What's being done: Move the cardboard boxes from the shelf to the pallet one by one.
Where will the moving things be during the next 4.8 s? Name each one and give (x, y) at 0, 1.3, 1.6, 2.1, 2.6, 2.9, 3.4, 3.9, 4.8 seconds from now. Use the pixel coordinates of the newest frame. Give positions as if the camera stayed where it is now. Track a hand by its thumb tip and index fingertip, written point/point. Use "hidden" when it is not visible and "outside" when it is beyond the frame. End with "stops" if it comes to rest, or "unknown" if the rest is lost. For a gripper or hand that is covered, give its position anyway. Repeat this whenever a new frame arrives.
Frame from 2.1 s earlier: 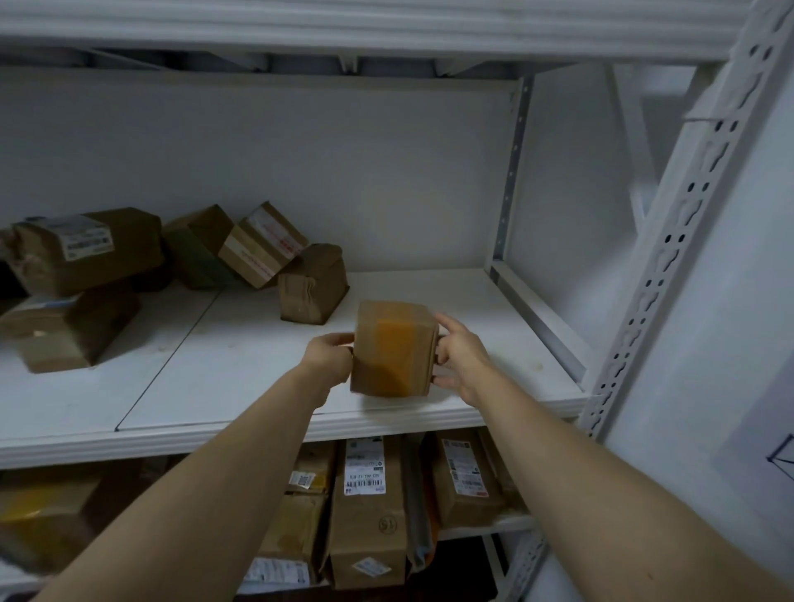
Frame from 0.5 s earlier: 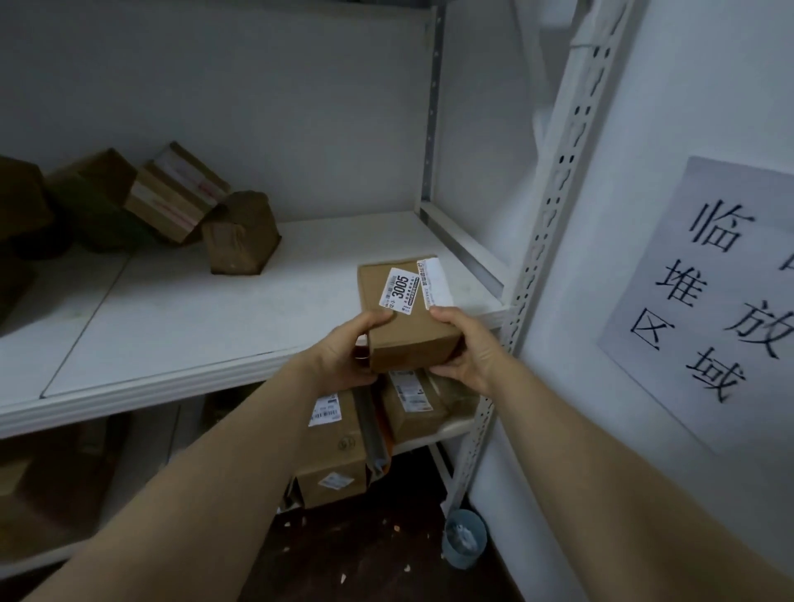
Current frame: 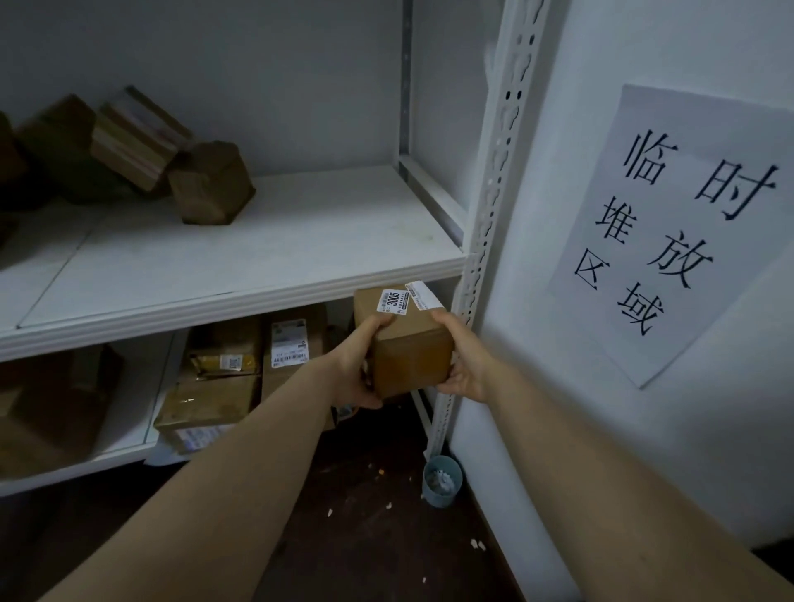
small cardboard box with orange tape: (402, 338) (400, 328) (397, 320) stops
stack of boxes on an orange pallet tray: (254, 372) (254, 372) (254, 372) (254, 372) (254, 372) (254, 372) (254, 372) (257, 373) (214, 389)
left hand: (398, 315)/(396, 346) (384, 335)/(382, 334) (392, 335)/(388, 337) (361, 324)/(362, 325) (248, 398)/(251, 401) (209, 432)/(204, 426) (300, 387)/(303, 375) (310, 388)/(311, 384) (262, 434)/(248, 397)
right hand: (426, 312)/(424, 333) (410, 321)/(411, 325) (412, 331)/(404, 332) (365, 319)/(364, 321) (328, 394)/(333, 394) (316, 425)/(323, 423) (359, 409)/(361, 419) (359, 402)/(353, 406) (298, 436)/(307, 439)

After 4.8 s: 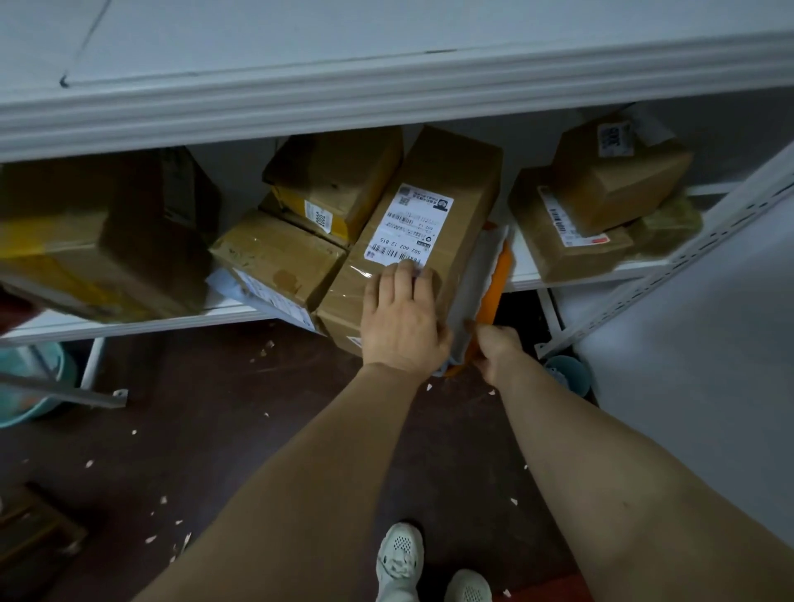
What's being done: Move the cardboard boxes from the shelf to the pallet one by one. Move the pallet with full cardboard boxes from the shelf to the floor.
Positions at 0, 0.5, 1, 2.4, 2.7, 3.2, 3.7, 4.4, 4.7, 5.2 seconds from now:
stack of boxes on an orange pallet tray: (366, 248) (359, 242) (382, 291) hidden hidden outside outside outside outside outside
left hand: (445, 327)/(421, 269) (418, 325)/(394, 267) (407, 324)/(399, 312) unknown
right hand: (461, 327)/(466, 330) (435, 352)/(437, 341) (472, 402)/(473, 397) unknown

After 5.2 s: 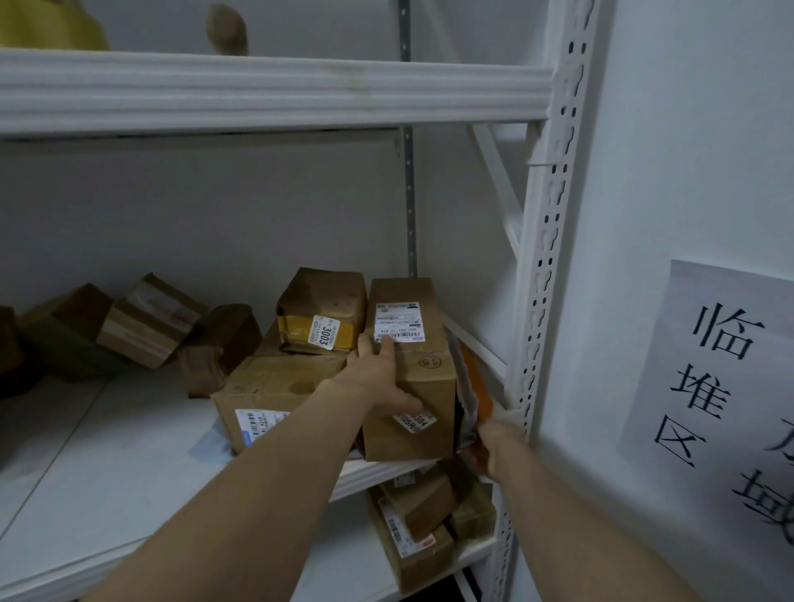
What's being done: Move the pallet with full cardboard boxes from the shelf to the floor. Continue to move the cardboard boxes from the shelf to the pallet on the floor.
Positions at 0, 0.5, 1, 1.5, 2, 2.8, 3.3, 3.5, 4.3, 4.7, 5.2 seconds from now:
stack of boxes on an orange pallet tray: (354, 372) (356, 363) (370, 363) (362, 359) stops
cardboard box with white and red tape: (151, 320) (151, 320) (151, 320) (151, 320) (150, 324) (98, 399) (67, 416) (66, 417) (74, 415) (57, 437) (48, 470)
left hand: (421, 408)/(387, 329) (399, 393)/(383, 330) (240, 389)/(248, 358) (85, 398)/(101, 377) (88, 364)/(93, 349) outside outside outside outside outside outside
right hand: (473, 426)/(473, 429) (486, 426)/(480, 422) (381, 436)/(399, 450) (160, 353)/(195, 330) (138, 336)/(195, 273) (97, 439)/(122, 365) (61, 415)/(87, 412) (71, 381)/(107, 391) (94, 412)/(108, 424) (29, 390)/(88, 395) outside/(99, 380)

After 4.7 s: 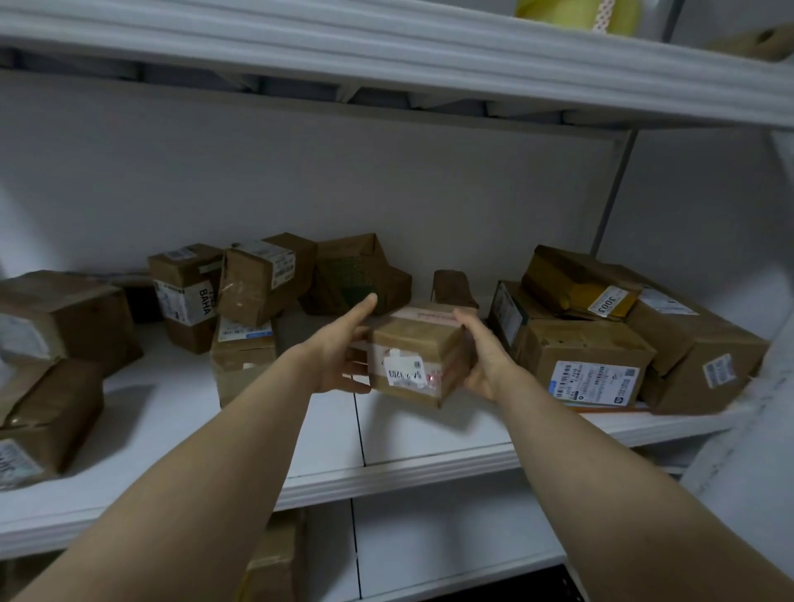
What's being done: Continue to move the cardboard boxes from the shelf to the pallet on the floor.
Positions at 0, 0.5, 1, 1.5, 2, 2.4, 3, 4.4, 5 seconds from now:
cardboard box with white and red tape: (421, 353) (416, 377) (416, 376) (449, 407) (556, 521) (579, 547) (541, 526) (533, 511) (541, 500)
left hand: (382, 306)/(388, 342) (410, 313)/(394, 346) (448, 369)/(390, 323) (464, 357)/(452, 388) (594, 490)/(562, 519) (606, 580)/(563, 563) (527, 539)/(535, 540) (546, 517)/(531, 515) (560, 504)/(557, 514)
right hand: (443, 309)/(441, 323) (428, 375)/(452, 313) (419, 398)/(464, 322) (504, 481)/(502, 386) (657, 559)/(656, 560) (635, 589)/(640, 559) (558, 541)/(594, 531) (557, 507)/(584, 510) (586, 512)/(586, 507)

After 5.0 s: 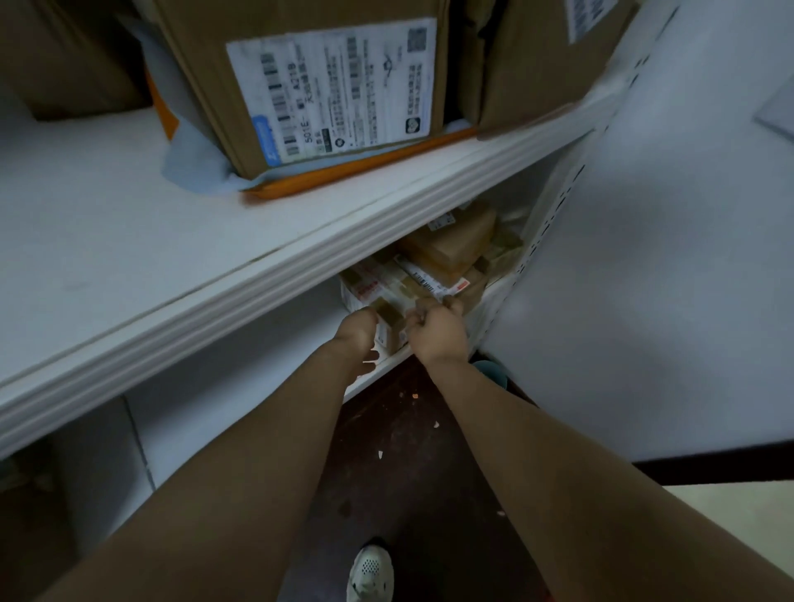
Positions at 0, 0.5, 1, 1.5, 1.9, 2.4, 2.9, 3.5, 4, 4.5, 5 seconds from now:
cardboard box with white and red tape: (387, 295) (375, 310) stops
worn brown box labelled 2004: (74, 56) (74, 56) (74, 56) (74, 56) (84, 29) (68, 30) outside outside outside outside outside
left hand: (377, 317)/(381, 324) (405, 314)/(440, 365) outside outside outside outside outside unknown
right hand: (414, 311)/(417, 301) (408, 326)/(405, 329) outside outside outside outside outside unknown

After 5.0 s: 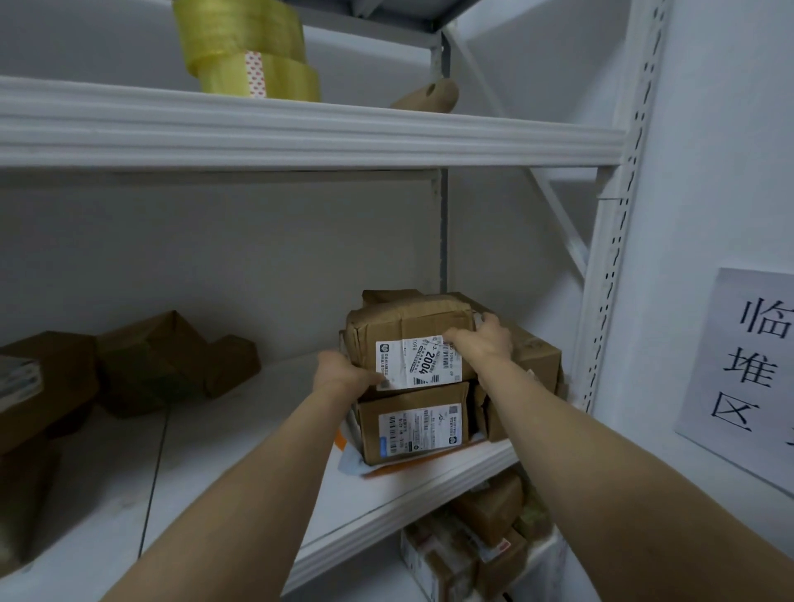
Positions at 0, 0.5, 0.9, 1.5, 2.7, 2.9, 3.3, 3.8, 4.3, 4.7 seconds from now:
cardboard box with green print: (151, 364) (151, 364) (151, 364) (160, 357) (236, 423) (238, 461) (243, 485) (182, 528) (199, 505) (213, 475)
left hand: (389, 379)/(361, 370) (348, 367)/(322, 357) (233, 386)/(212, 378) (131, 364)/(124, 334) (185, 450)/(178, 405) (186, 498)/(182, 447) (195, 501)/(192, 499) (174, 548)/(158, 571) outside/(121, 588) (166, 556)/(161, 534)
right hand: (442, 330)/(478, 316) (392, 307)/(406, 272) (253, 366)/(251, 345) (146, 396)/(207, 333) (242, 463)/(306, 392) (252, 521)/(317, 430) outside/(318, 487) (226, 597)/(262, 507) (232, 543)/(256, 541) (200, 559)/(270, 498)

